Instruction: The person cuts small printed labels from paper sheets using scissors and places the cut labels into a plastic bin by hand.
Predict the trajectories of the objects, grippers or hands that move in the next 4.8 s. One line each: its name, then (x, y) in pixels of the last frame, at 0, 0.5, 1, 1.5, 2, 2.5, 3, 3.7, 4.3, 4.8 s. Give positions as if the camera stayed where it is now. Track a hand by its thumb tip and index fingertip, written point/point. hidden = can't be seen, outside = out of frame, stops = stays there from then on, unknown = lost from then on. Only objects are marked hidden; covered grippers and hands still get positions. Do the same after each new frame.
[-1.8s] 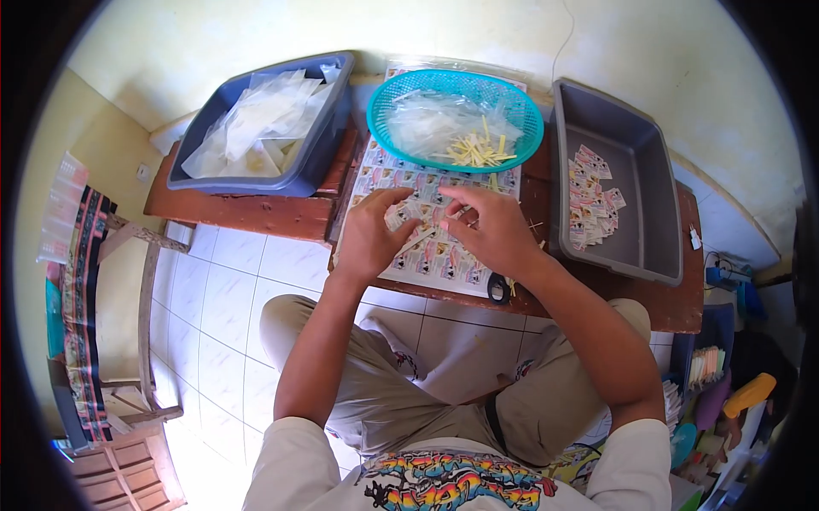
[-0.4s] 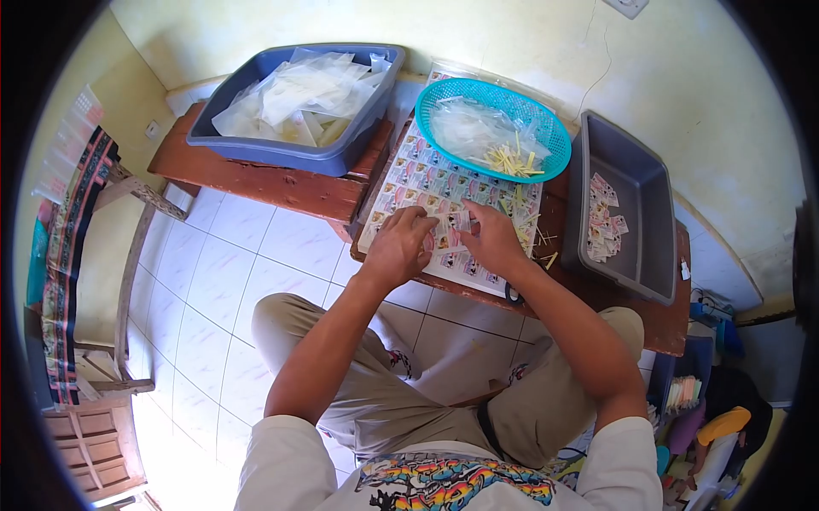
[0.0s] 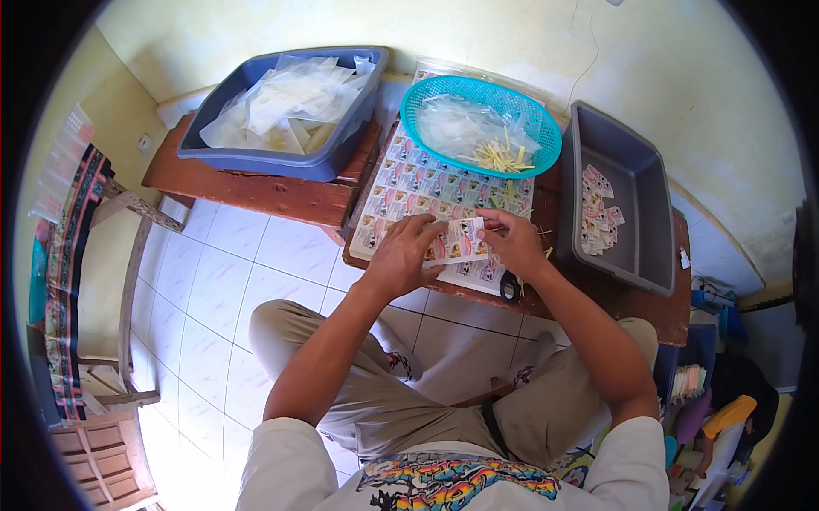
black-handled scissors: (507, 278) (507, 278) (507, 278) (507, 278) (526, 259) (524, 259) (513, 261) (508, 264) stops
strip of printed labels: (453, 241) (476, 251) (466, 239) (468, 238) (470, 237) (459, 219) (463, 217) stops
left hand: (436, 265)/(444, 225) (460, 276)/(468, 245) (448, 269)/(453, 242) unknown
right hand: (479, 234)/(478, 212) (502, 250)/(504, 223) (501, 265)/(507, 227) (514, 288)/(519, 253) (524, 279)/(520, 244) (519, 292)/(521, 244) (503, 308)/(510, 247) (499, 305)/(499, 249) (497, 301)/(497, 244) (497, 299)/(497, 244)

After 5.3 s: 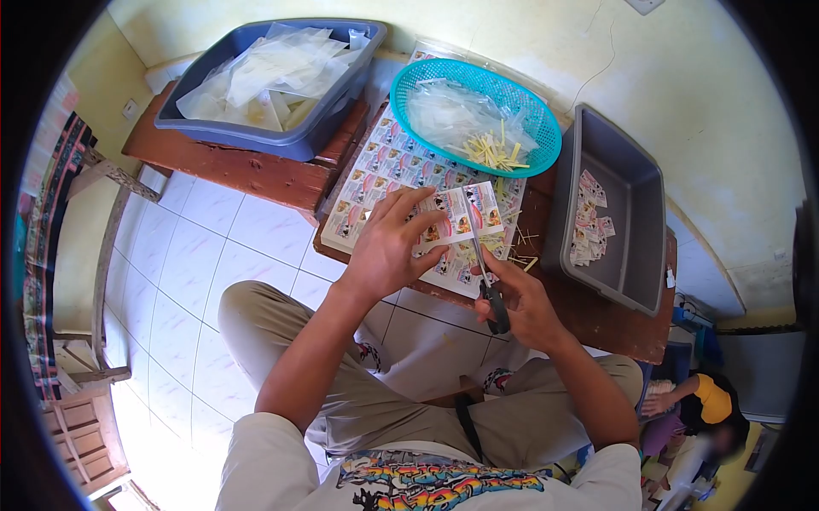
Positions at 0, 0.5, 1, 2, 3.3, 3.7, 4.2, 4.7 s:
black-handled scissors: (486, 277) (487, 277) (487, 277) (487, 277) (487, 273) (487, 273) (488, 270) (481, 261)
strip of printed labels: (453, 215) (452, 215) hidden hidden (441, 216) (440, 216) (433, 220) (426, 216)

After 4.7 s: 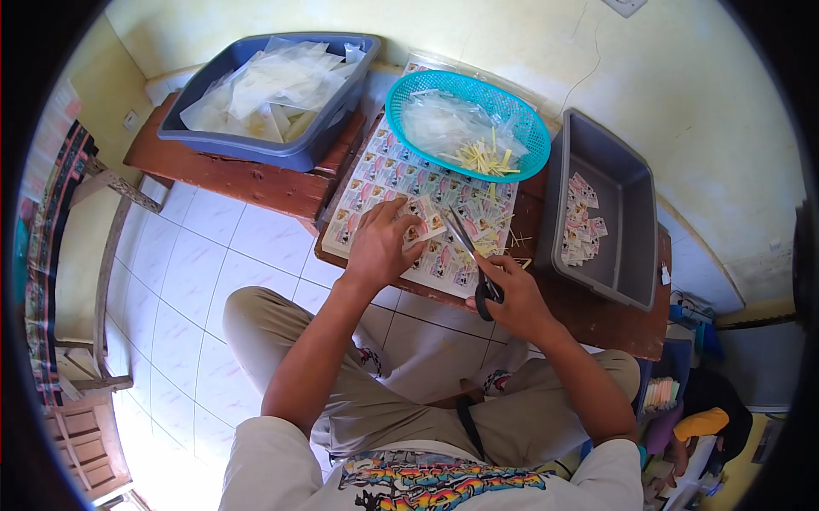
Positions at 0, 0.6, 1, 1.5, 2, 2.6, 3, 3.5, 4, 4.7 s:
strip of printed labels: (421, 221) (419, 228) (418, 227) (403, 227) (387, 227) (387, 227) (387, 227) hidden hidden hidden
small stack of cut labels: (465, 221) (465, 221) (465, 221) (465, 221) (469, 217) (484, 215) (490, 209) (504, 235) (525, 244) (517, 234)
left hand: (421, 246)/(419, 223) (424, 244)/(421, 223) (426, 243)/(422, 221) (440, 229)/(446, 211) (452, 229)/(460, 218) (474, 232)/(479, 210) (466, 222)/(471, 204) (469, 229)/(469, 205) (492, 240)/(503, 200) (491, 247)/(497, 214)
right hand: (472, 304)/(477, 252) (491, 299)/(474, 258) (487, 301)/(473, 258) (475, 259)/(476, 231) (471, 238)/(485, 213) (483, 227)/(490, 217) (487, 226)/(491, 218) (487, 231)/(479, 218) (499, 220)/(492, 208) (500, 222)/(498, 205)

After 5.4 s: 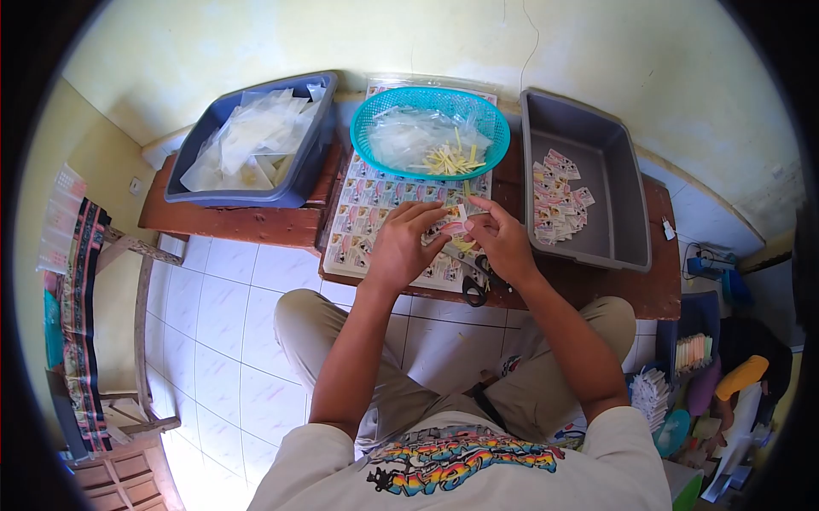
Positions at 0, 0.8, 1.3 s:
small stack of cut labels: (452, 222) (440, 215) (433, 209)
right hand: (467, 227)/(466, 206) (478, 283)/(466, 251) (481, 289)/(470, 245)

